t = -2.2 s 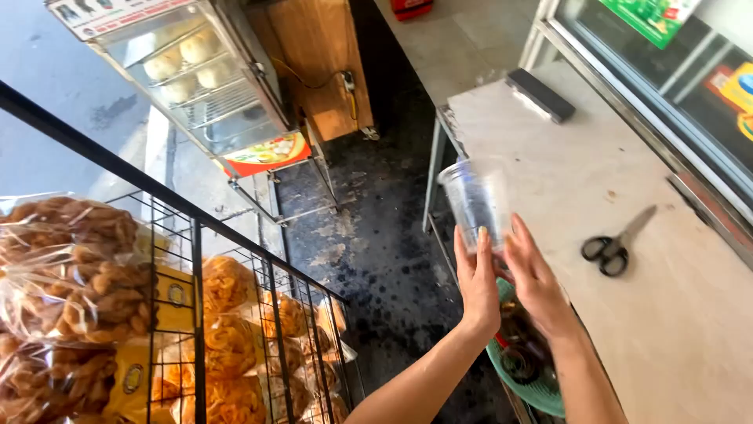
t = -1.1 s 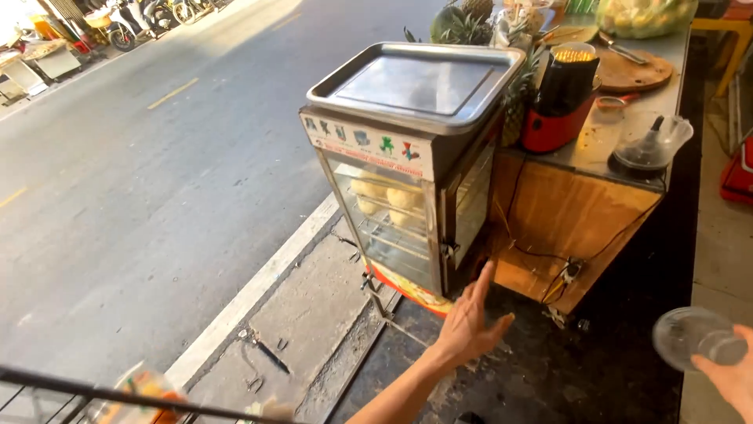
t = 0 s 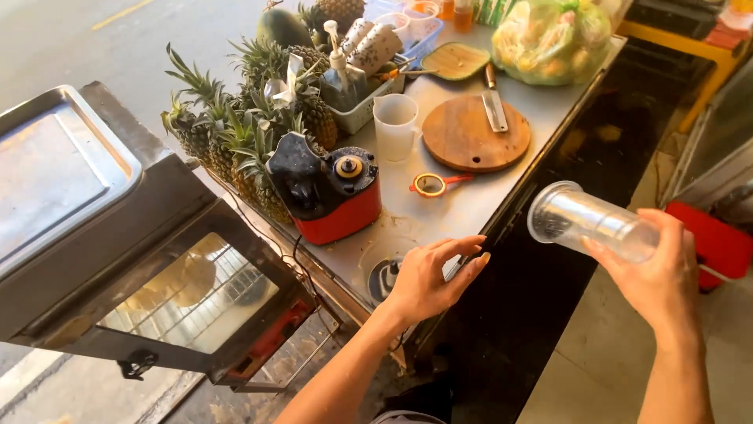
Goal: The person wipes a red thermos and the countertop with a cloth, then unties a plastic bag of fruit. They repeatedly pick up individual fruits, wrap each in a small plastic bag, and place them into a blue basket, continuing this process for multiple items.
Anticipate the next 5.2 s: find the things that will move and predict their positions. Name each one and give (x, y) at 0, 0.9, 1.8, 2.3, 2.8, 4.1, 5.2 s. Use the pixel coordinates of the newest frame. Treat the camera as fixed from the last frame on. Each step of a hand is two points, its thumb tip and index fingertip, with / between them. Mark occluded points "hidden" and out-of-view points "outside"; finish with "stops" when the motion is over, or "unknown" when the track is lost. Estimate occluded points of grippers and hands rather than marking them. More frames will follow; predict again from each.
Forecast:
clear plastic cup: (588, 224) (338, 26) (344, 47) (346, 57) (346, 57) hidden hidden
left hand: (482, 262)/(482, 239) (428, 183)/(410, 178) (426, 289)/(404, 281) (399, 369)/(378, 360) (544, 166)/(525, 153) (682, 24)/(692, 24) outside
right hand: (593, 248)/(650, 213) (331, 15)/outside (331, 204)/(315, 206) (444, 254)/(422, 253) (619, 117)/(597, 123) outside/(750, 4) outside

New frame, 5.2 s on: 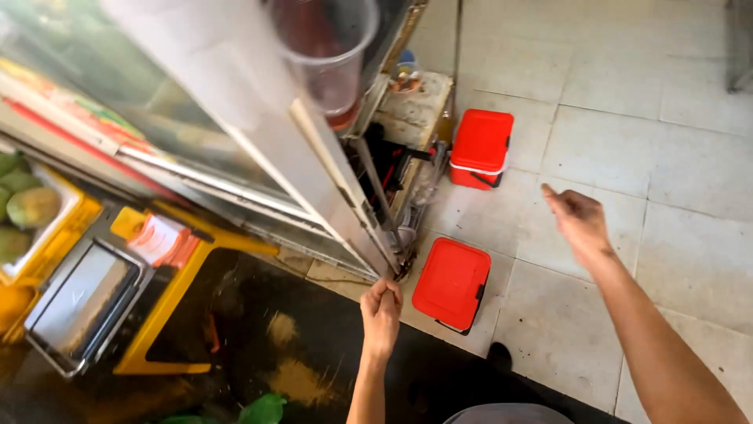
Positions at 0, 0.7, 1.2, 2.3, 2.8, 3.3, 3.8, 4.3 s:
left hand: (388, 291)/(396, 305) (750, 199)/outside outside outside outside outside outside unknown
right hand: (543, 194)/(553, 219) outside outside outside unknown

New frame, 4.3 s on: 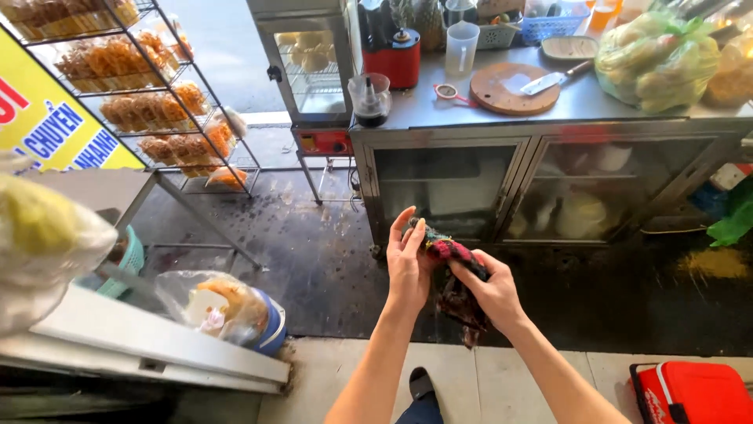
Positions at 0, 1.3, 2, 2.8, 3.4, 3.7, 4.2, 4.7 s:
dark red-patterned cloth: (456, 277) (403, 25) (388, 18) (424, 30) (407, 25) (420, 26) (414, 28) (400, 51)
left hand: (419, 223)/(414, 206) outside outside/(370, 4) stops
right hand: (451, 270)/(448, 262) (404, 34)/(404, 27) (398, 38)/(392, 33) (430, 29)/(421, 31) (408, 47)/(412, 47) (424, 30)/(422, 29) (422, 38)/(419, 31) (400, 51)/(398, 53)

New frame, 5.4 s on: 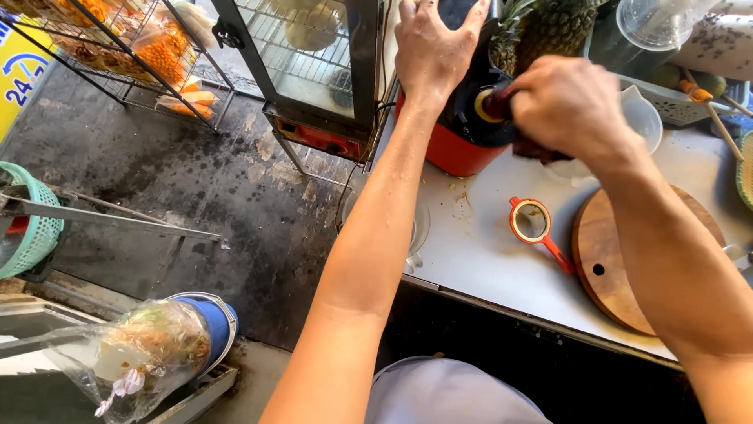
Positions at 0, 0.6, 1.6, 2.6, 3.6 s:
dark red-patterned cloth: (518, 124) (557, 116) (482, 133) (555, 146) (497, 94)
right hand: (524, 98)/(511, 96) (545, 70)/(543, 57) (487, 156)/(480, 157) (574, 132)/(556, 120) (511, 110)/(504, 89)

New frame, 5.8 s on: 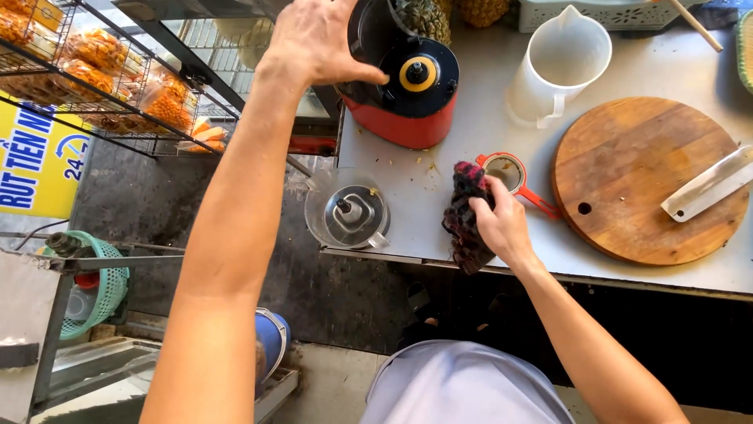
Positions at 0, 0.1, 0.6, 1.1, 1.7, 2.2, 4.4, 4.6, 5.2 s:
dark red-patterned cloth: (467, 218) (459, 220) (456, 144) (422, 175) (400, 171) (382, 159) (404, 222) (439, 274) (398, 234)
red and black juicer base: (402, 80) (400, 79) (382, 76) (382, 72) (382, 76) (373, 69) hidden hidden (390, 90)
left hand: (378, 78)/outside (374, 52)/outside (311, 26)/outside (290, 21)/(279, 8) (284, 29)/(284, 34) (269, 14)/outside unknown
right hand: (475, 199)/(480, 179) (468, 207)/(475, 187) (465, 143)/(476, 113) (424, 192)/(409, 173) (407, 182)/(387, 164) (384, 175)/(370, 159) (428, 245)/(416, 220) (471, 278)/(445, 266) (437, 243)/(423, 223)

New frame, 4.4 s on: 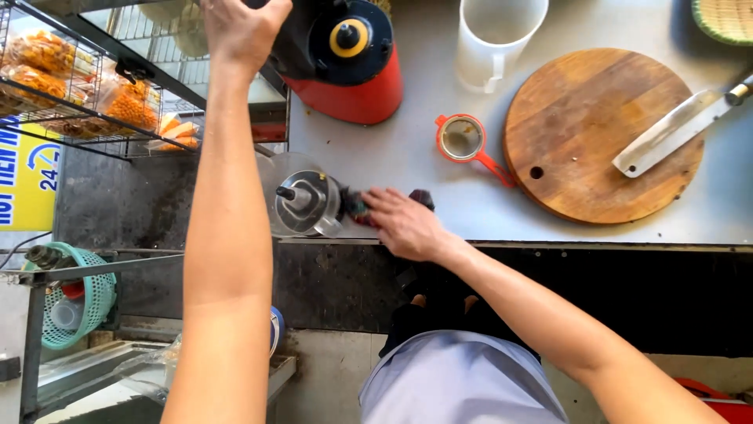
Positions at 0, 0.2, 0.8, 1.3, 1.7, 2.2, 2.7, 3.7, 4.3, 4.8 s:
dark red-patterned cloth: (367, 207) (404, 257) (362, 221) (362, 165) stops
right hand: (384, 230)/(370, 206) (426, 260)/(398, 251) (390, 228)/(373, 209) (614, 194)/(615, 166) outside outside outside outside outside outside

